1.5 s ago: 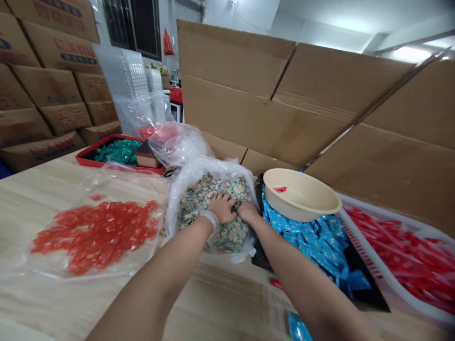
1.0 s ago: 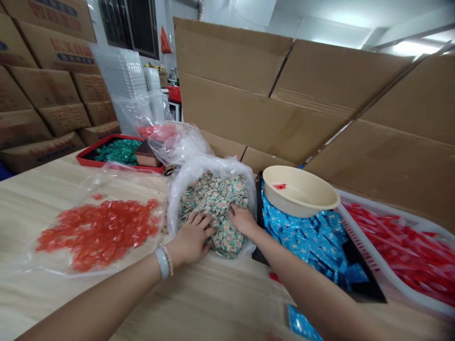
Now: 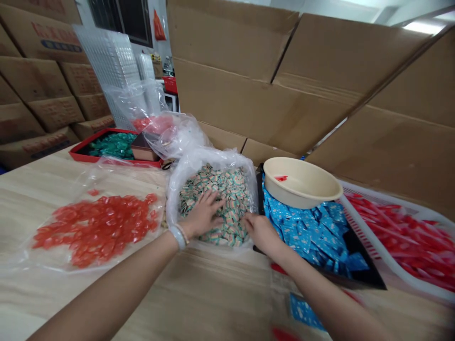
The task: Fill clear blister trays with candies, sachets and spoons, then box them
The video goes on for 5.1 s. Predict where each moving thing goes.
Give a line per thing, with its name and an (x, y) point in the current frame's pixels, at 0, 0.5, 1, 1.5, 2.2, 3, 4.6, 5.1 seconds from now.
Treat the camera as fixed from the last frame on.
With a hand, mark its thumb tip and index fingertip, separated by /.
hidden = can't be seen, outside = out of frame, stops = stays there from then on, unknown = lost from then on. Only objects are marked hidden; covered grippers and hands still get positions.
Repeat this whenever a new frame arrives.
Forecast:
left hand: (226, 217)/(227, 200) (232, 231)/(231, 229) (228, 245)/(229, 239) (227, 245)/(231, 238) (225, 243)/(231, 241) (221, 241)/(223, 243) (221, 239)/(223, 242) (217, 240)/(221, 241)
right hand: (244, 219)/(238, 219) (240, 226)/(235, 226) (236, 242)/(232, 244) (236, 243)/(232, 246) (234, 238)/(230, 243) (234, 243)/(232, 241) (231, 255)/(225, 251) (239, 250)/(232, 247)

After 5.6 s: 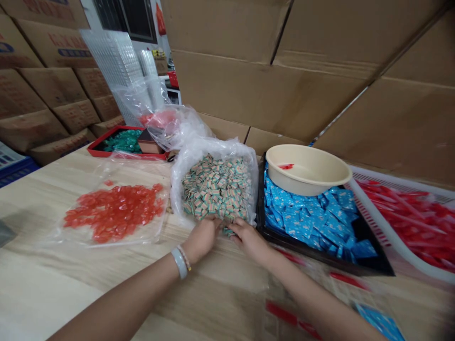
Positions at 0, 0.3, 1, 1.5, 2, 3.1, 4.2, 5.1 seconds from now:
left hand: (220, 227)/(225, 229) (228, 225)/(234, 224) (205, 218)/(213, 215) (209, 226)/(214, 224) (209, 227)/(214, 226) (204, 216)/(209, 216) (219, 225)/(225, 223) (219, 215)/(222, 217)
right hand: (233, 237)/(224, 232) (237, 235)/(229, 227) (222, 229)/(217, 227) (221, 230)/(214, 221) (223, 225)/(213, 226) (219, 231)/(215, 230) (227, 234)/(222, 235) (228, 234)/(223, 233)

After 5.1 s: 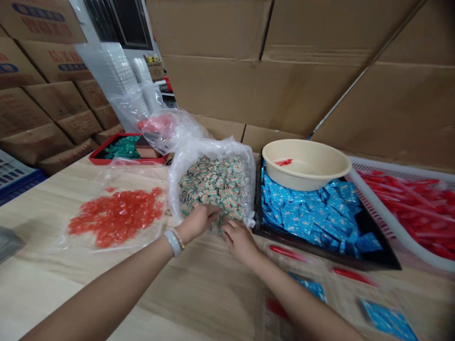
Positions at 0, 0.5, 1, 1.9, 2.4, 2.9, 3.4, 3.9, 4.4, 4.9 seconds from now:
stack of small green-and-beige sachets: (215, 217) (219, 215) (219, 218) (236, 234) (285, 280) (281, 279) (274, 278) (281, 293) hidden hidden
stack of small green-and-beige sachets: (223, 228) (224, 227) (223, 226) (314, 257) (340, 300) outside outside outside (271, 314) (269, 276)
left hand: (215, 215)/(219, 217) (220, 217)/(224, 219) (222, 217)/(223, 223) (246, 237)/(244, 234) (284, 283)/(288, 289) (284, 286)/(288, 294) (279, 287)/(284, 289) (278, 310)/(282, 295) (194, 219)/(194, 216) (205, 224)/(205, 224)
right hand: (226, 233)/(221, 233) (225, 233)/(220, 232) (225, 234)/(220, 232) (322, 266)/(314, 259) (351, 317)/(340, 309) outside outside outside (223, 224)/(222, 226) (225, 226)/(220, 226)

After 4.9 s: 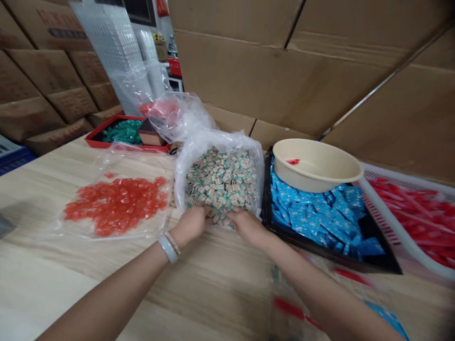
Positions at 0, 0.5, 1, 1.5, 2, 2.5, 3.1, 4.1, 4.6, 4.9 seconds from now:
left hand: (212, 219)/(211, 219) (210, 218)/(211, 218) (206, 221)/(208, 223) (207, 222)/(209, 225) (216, 223)/(219, 227) (217, 218)/(223, 220) (221, 225)/(225, 227) (218, 227)/(225, 228) (215, 227)/(223, 227) (221, 222)/(227, 223)
right hand: (232, 222)/(226, 222) (231, 219)/(225, 220) (229, 217)/(224, 219) (230, 220)/(223, 220) (232, 224)/(227, 224) (233, 225)/(223, 223) (233, 218)/(228, 221) (224, 227)/(220, 225) (223, 230)/(220, 226) (225, 224)/(224, 223)

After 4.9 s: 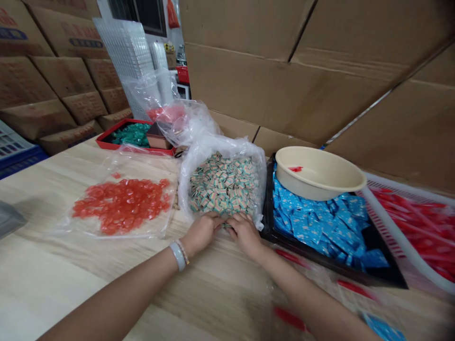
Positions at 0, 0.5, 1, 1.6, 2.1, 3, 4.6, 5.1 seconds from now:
stack of small green-and-beige sachets: hidden hidden hidden (211, 220) (215, 219) (219, 220) (223, 220) (223, 224)
stack of small green-and-beige sachets: hidden hidden hidden (219, 221) (225, 219) (225, 223) stops
left hand: (223, 225)/(229, 226) (225, 229)/(227, 231) (209, 209)/(213, 208) (212, 220)/(217, 222) (213, 225)/(216, 229) (216, 227)/(224, 224) (222, 224)/(225, 228) (223, 227)/(225, 232)
right hand: (227, 228)/(226, 226) (229, 226)/(225, 220) (226, 226)/(225, 227) (221, 223)/(217, 221) (228, 224)/(222, 219) (227, 228)/(223, 225) (230, 231)/(227, 218) (229, 226)/(227, 227)

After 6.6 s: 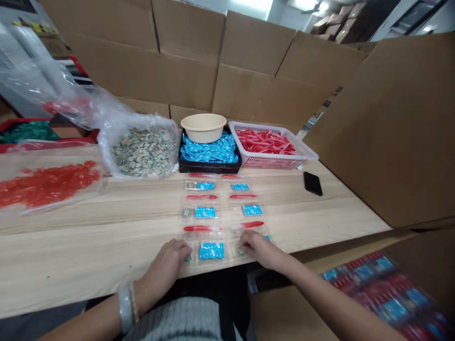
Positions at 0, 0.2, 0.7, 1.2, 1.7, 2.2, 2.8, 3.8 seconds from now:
stack of small green-and-beige sachets: (188, 256) (188, 254) (186, 252) (184, 248) (181, 247) (173, 246) hidden hidden
left hand: (189, 254)/(191, 264) (190, 253)/(192, 260) (180, 265)/(189, 262) (184, 258)/(189, 251) (180, 253)/(186, 252) (154, 192)/(156, 196) (128, 133)/(138, 140) (139, 174)/(141, 177)
right hand: (246, 249)/(244, 251) (245, 247)/(242, 252) (244, 259)/(238, 255) (202, 254)/(199, 253) (188, 248)/(188, 252) (165, 198)/(163, 204) (140, 146)/(141, 144) (150, 173)/(150, 173)

